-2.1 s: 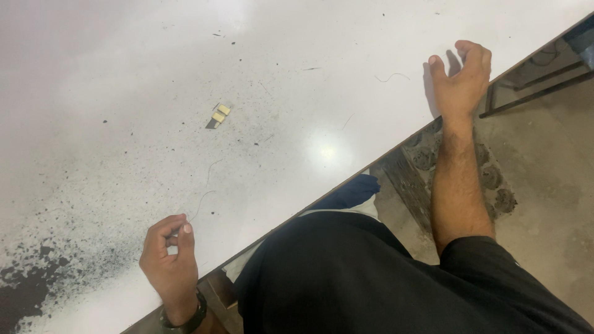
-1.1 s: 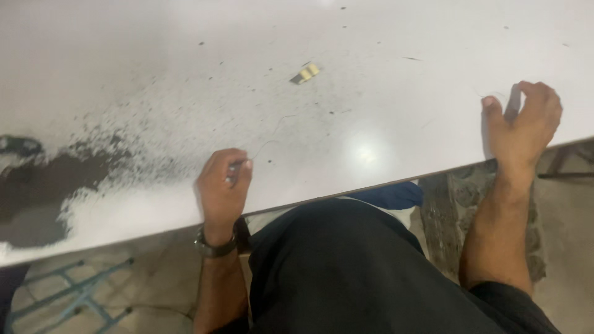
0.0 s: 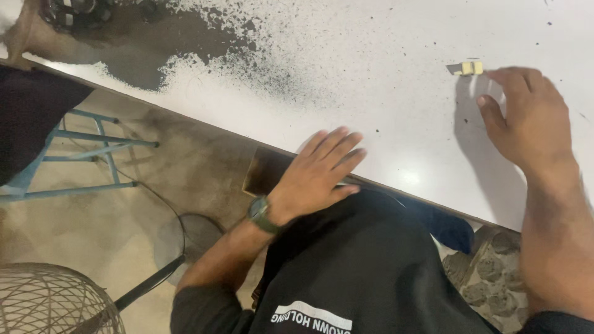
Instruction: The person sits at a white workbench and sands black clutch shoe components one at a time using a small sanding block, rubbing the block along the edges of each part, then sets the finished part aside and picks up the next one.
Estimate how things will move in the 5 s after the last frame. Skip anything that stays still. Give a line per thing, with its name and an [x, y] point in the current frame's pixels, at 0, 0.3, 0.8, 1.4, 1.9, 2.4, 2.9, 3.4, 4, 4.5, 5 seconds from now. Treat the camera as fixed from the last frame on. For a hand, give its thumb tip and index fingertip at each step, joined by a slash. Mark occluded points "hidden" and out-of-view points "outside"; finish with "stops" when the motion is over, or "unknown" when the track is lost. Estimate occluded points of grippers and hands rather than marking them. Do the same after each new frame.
small blade with yellow taped grip: [466, 68] [466, 66] [475, 73] [480, 78] [510, 135] [495, 141] [497, 142] [500, 144] [508, 143] [513, 146] [513, 146]
black toothed ring with metal hub: hidden hidden hidden hidden outside outside outside [312, 19] [370, 127] stops
black toothed ring with metal hub: hidden hidden hidden hidden hidden hidden hidden hidden hidden [378, 124] [326, 104]
bunch of small black plastic pieces: hidden hidden hidden [335, 34] [379, 16] outside stops
left hand: [356, 190]/[363, 150] [265, 154]/[256, 142] unknown
right hand: [490, 99]/[497, 83] [481, 81]/[487, 73] [476, 83]/[486, 77] [482, 90]/[490, 82] [505, 145]/[507, 143] [489, 148]/[493, 147] [492, 149]/[497, 148] [491, 151]/[498, 149] [499, 151]/[502, 155] stops

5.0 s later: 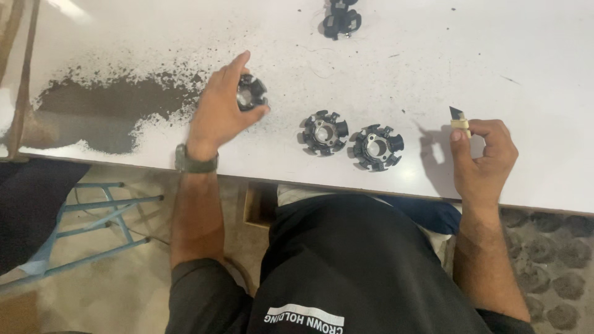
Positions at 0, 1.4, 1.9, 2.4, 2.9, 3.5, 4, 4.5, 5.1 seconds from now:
small blade with yellow taped grip: [459, 122] [419, 177] [407, 190] [411, 194] [412, 193] [404, 185] [426, 180] [413, 189] [412, 189]
black toothed ring with metal hub: [246, 94] [391, 169] [390, 175] [390, 175] [390, 176] [390, 175] [389, 179] [386, 181] [383, 180]
left hand: [269, 111]/[248, 55] [388, 177]/[388, 160] [386, 181]/[387, 171] [389, 186]/[389, 178] [389, 179]/[384, 174] [386, 178]/[383, 176] [390, 155]/[386, 144] [387, 174]/[383, 168] [374, 169]/[378, 164]
right hand: [457, 129]/[460, 135] [416, 181]/[431, 171] [402, 191]/[412, 183] [402, 188]/[410, 181] [402, 188]/[410, 180] [401, 190]/[408, 185] [420, 182]/[433, 178] [401, 183]/[415, 179] [400, 181]/[413, 177]

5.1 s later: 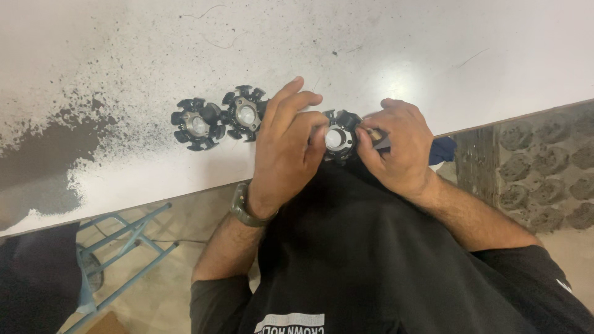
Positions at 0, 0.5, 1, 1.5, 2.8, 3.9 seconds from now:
small blade with yellow taped grip: [374, 135] [374, 133] [367, 141] [364, 144] [389, 117] [357, 106]
black toothed ring with metal hub: [246, 113] [246, 113] [246, 113] [246, 113] [246, 113] [325, 125]
black toothed ring with metal hub: [337, 138] [338, 138] [337, 139] [338, 139] [357, 113] [434, 29]
left hand: [324, 127]/[323, 122] [332, 140]/[332, 138] [329, 123]/[328, 116] [327, 131]/[326, 122] [278, 135]/[274, 135] [350, 145]/[317, 112]
right hand: [359, 128]/[369, 122] [358, 128]/[368, 121] [358, 140]/[367, 136] [355, 141]/[359, 135] [381, 111]/[381, 104] [357, 113]/[362, 100]

